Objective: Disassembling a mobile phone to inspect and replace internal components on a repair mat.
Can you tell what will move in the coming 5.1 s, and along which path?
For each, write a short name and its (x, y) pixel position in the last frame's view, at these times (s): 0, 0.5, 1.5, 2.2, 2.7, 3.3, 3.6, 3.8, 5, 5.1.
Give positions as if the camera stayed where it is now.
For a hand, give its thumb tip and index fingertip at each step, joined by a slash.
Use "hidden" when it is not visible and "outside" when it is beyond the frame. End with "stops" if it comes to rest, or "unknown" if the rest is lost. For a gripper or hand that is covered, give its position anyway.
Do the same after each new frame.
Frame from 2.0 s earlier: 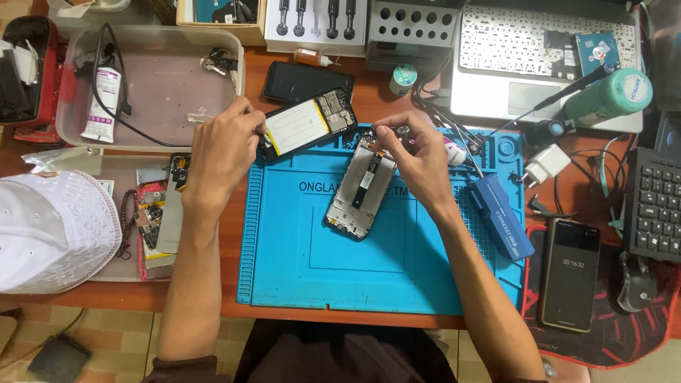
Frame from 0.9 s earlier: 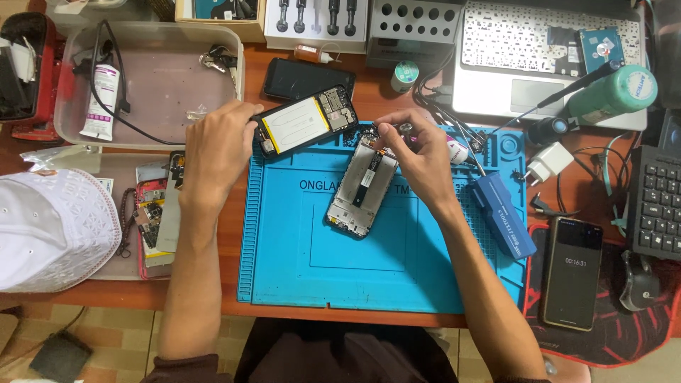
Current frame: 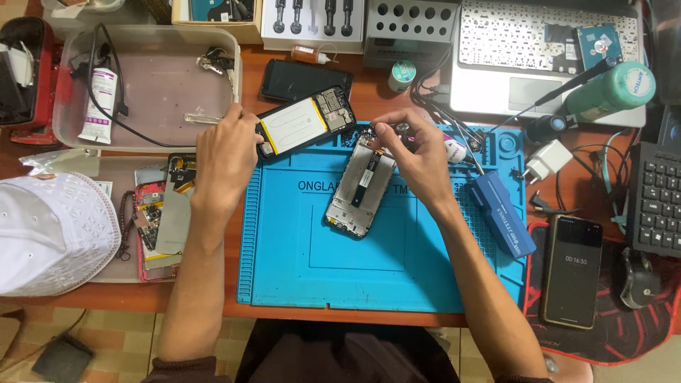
black precision screwdriver: (404, 133) (404, 133) (404, 133) (390, 142) (382, 149) stops
left hand: (257, 137)/(256, 127) (261, 135)/(257, 123) (276, 148)/(264, 121) stops
right hand: (378, 126)/(373, 120) (377, 125)/(371, 118) (379, 124)/(374, 120) (379, 141)/(362, 121) (373, 147)/(355, 123) (371, 149)/(355, 129) (372, 148)/(356, 129) (371, 147)/(354, 130) (369, 147)/(354, 138) (368, 147)/(354, 138)

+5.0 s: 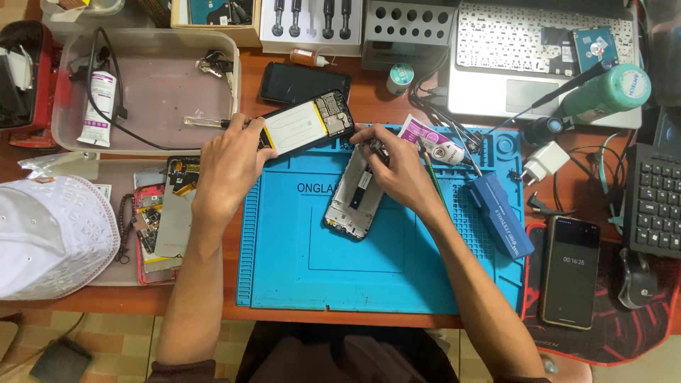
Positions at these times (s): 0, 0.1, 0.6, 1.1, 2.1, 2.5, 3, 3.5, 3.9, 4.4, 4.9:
phone screen assembly with silver frame: (360, 188) (360, 188) (360, 188) (360, 188) (362, 183) (359, 160) (352, 150) (354, 168) (360, 191) stops
black precision screwdriver: (380, 152) (380, 152) (382, 151) (427, 139) (414, 145) (425, 142) (419, 141) (429, 152) (429, 154) (425, 146) (415, 154)
left hand: (274, 152)/(261, 126) (274, 153)/(261, 126) (270, 152)/(260, 125) (299, 133)/(301, 126) (376, 218)/(361, 157) (350, 190)/(359, 131) (361, 177)/(358, 126) (347, 185)/(302, 92) (348, 205)/(347, 112) (344, 238)/(363, 131) (335, 223)/(365, 150)
right hand: (368, 149)/(353, 141) (367, 150)/(353, 141) (366, 148)/(355, 139) (425, 112)/(410, 95) (421, 132)/(421, 101) (413, 142)/(402, 139) (409, 141)/(394, 131) (427, 131)/(405, 134) (454, 118)/(423, 133) (426, 145)/(417, 131) (413, 154)/(406, 134)

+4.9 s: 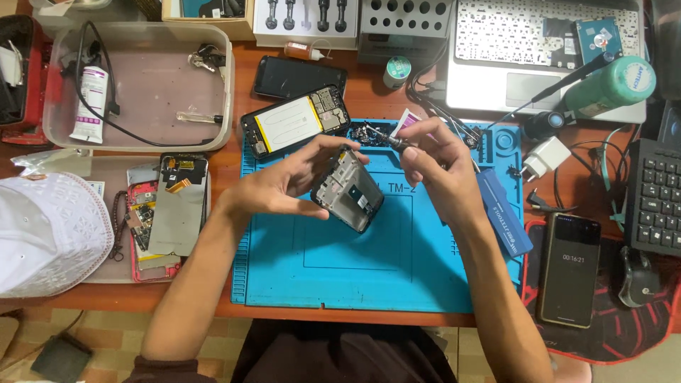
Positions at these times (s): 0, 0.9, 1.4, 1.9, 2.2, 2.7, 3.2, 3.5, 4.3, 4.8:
phone screen assembly with silver frame: (348, 191) (337, 175) (351, 181) (354, 185) (354, 182) (355, 185) (335, 167) (321, 166) (320, 180) (308, 176)
black precision screwdriver: (410, 150) (398, 176) (405, 174) (407, 174) (406, 173) (407, 175) (413, 173) (378, 192) (367, 210) (356, 201)
left hand: (327, 221)/(357, 146) (329, 227)/(347, 136) (350, 229)/(356, 144) (354, 228)/(360, 147) (353, 225)/(362, 143) (356, 229)/(367, 150) (335, 214)/(334, 130) (312, 199)/(321, 120) (336, 207)/(351, 153) (233, 141)/(340, 137)
right hand: (406, 150)/(400, 129) (379, 180)/(377, 155) (387, 179)/(386, 158) (388, 177)/(384, 159) (387, 177)/(385, 158) (383, 180)/(380, 161) (395, 177)/(395, 157) (361, 199)/(361, 174) (343, 210)/(341, 193) (339, 204)/(338, 180)

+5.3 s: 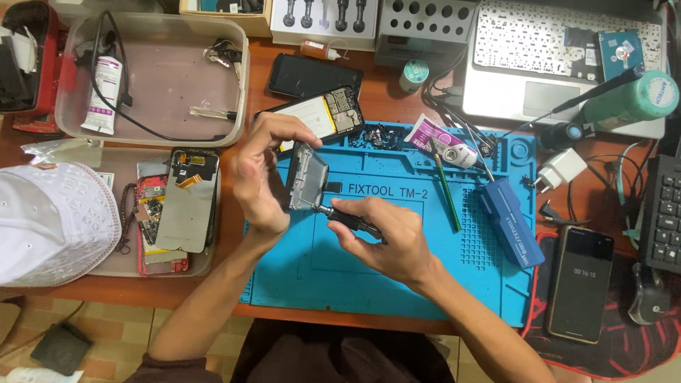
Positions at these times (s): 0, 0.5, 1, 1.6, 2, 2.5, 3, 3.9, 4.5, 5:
phone screen assembly with silver frame: (306, 178) (313, 186) (323, 182) (333, 177) (349, 184) (353, 179) (359, 159) (346, 152) (345, 149) (346, 146)
black precision screwdriver: (347, 219) (340, 230) (349, 228) (395, 209) (402, 205) (399, 204) (387, 195) (364, 189) (361, 185) (361, 183)
left hand: (233, 165)/(312, 142) (248, 188)/(318, 149) (272, 192)/(338, 153) (335, 214)/(341, 157) (355, 198)/(387, 149) (341, 201)/(388, 141) (336, 164)/(336, 155) (327, 158)/(330, 151) (328, 150)/(328, 143) (325, 149)/(326, 142)
right hand: (332, 218)/(331, 202) (323, 231)/(324, 217) (335, 227)/(335, 214) (374, 212)/(371, 192) (382, 207)/(379, 186) (382, 210)/(381, 186) (378, 194)/(376, 175) (363, 192)/(355, 176) (353, 189)/(352, 170) (352, 189)/(353, 170)

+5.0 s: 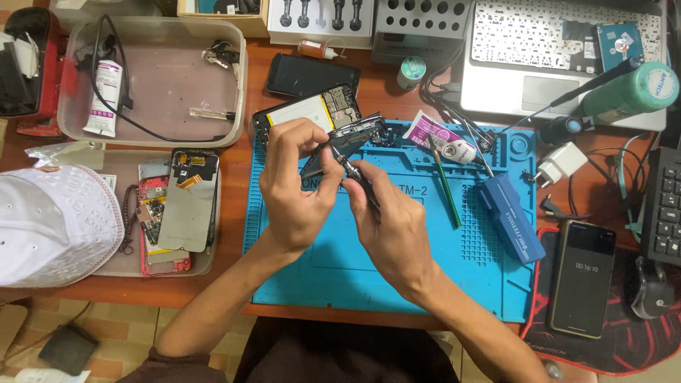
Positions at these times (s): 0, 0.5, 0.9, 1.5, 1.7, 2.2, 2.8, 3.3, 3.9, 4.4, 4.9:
phone screen assembly with silver frame: (343, 141) (343, 141) (342, 139) (343, 143) (345, 147) (353, 174) (353, 176) (354, 183) (352, 177) (356, 180) (361, 184)
black precision screwdriver: (359, 179) (359, 178) (359, 177) (365, 183) (377, 180) (402, 203) (406, 206) (413, 207) (437, 150) (434, 154) (431, 163)
left hand: (322, 145)/(322, 138) (322, 146)/(322, 138) (323, 147)/(323, 139) (324, 147)/(326, 139) (331, 156)/(341, 147) (343, 209)/(363, 142) (345, 217)/(358, 135) (386, 232)/(385, 155) (360, 213)/(366, 141) (354, 207)/(361, 123) (353, 226)/(365, 133)
right hand: (350, 185)/(350, 165) (351, 183)/(350, 165) (353, 183)/(352, 164) (358, 182)/(354, 167) (365, 183)/(359, 166) (383, 202)/(369, 189) (385, 212)/(373, 198) (391, 214)/(379, 197) (437, 158)/(423, 135) (421, 161)/(428, 140) (414, 170)/(414, 148)

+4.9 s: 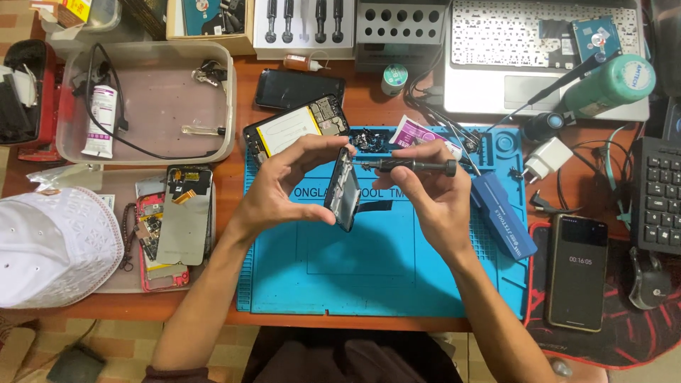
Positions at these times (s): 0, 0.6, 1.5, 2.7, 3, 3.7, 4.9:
phone screen assembly with silver frame: (343, 189) (345, 181) (331, 176) (330, 177) (330, 177) (332, 181) (323, 169)
black precision screwdriver: (410, 166) (408, 167) (418, 145) (418, 190) (399, 196) (394, 190) (405, 212)
left hand: (337, 230)/(344, 141) (354, 230)/(342, 143) (365, 199)/(330, 162) (367, 195)/(344, 173) (367, 193)/(344, 173) (368, 196)/(350, 179) (360, 184)/(346, 176)
right hand: (393, 173)/(392, 152) (390, 174)/(387, 156) (410, 145)/(403, 137) (374, 190)/(387, 175) (362, 195)/(371, 178) (366, 195)/(361, 182) (364, 200)/(374, 192)

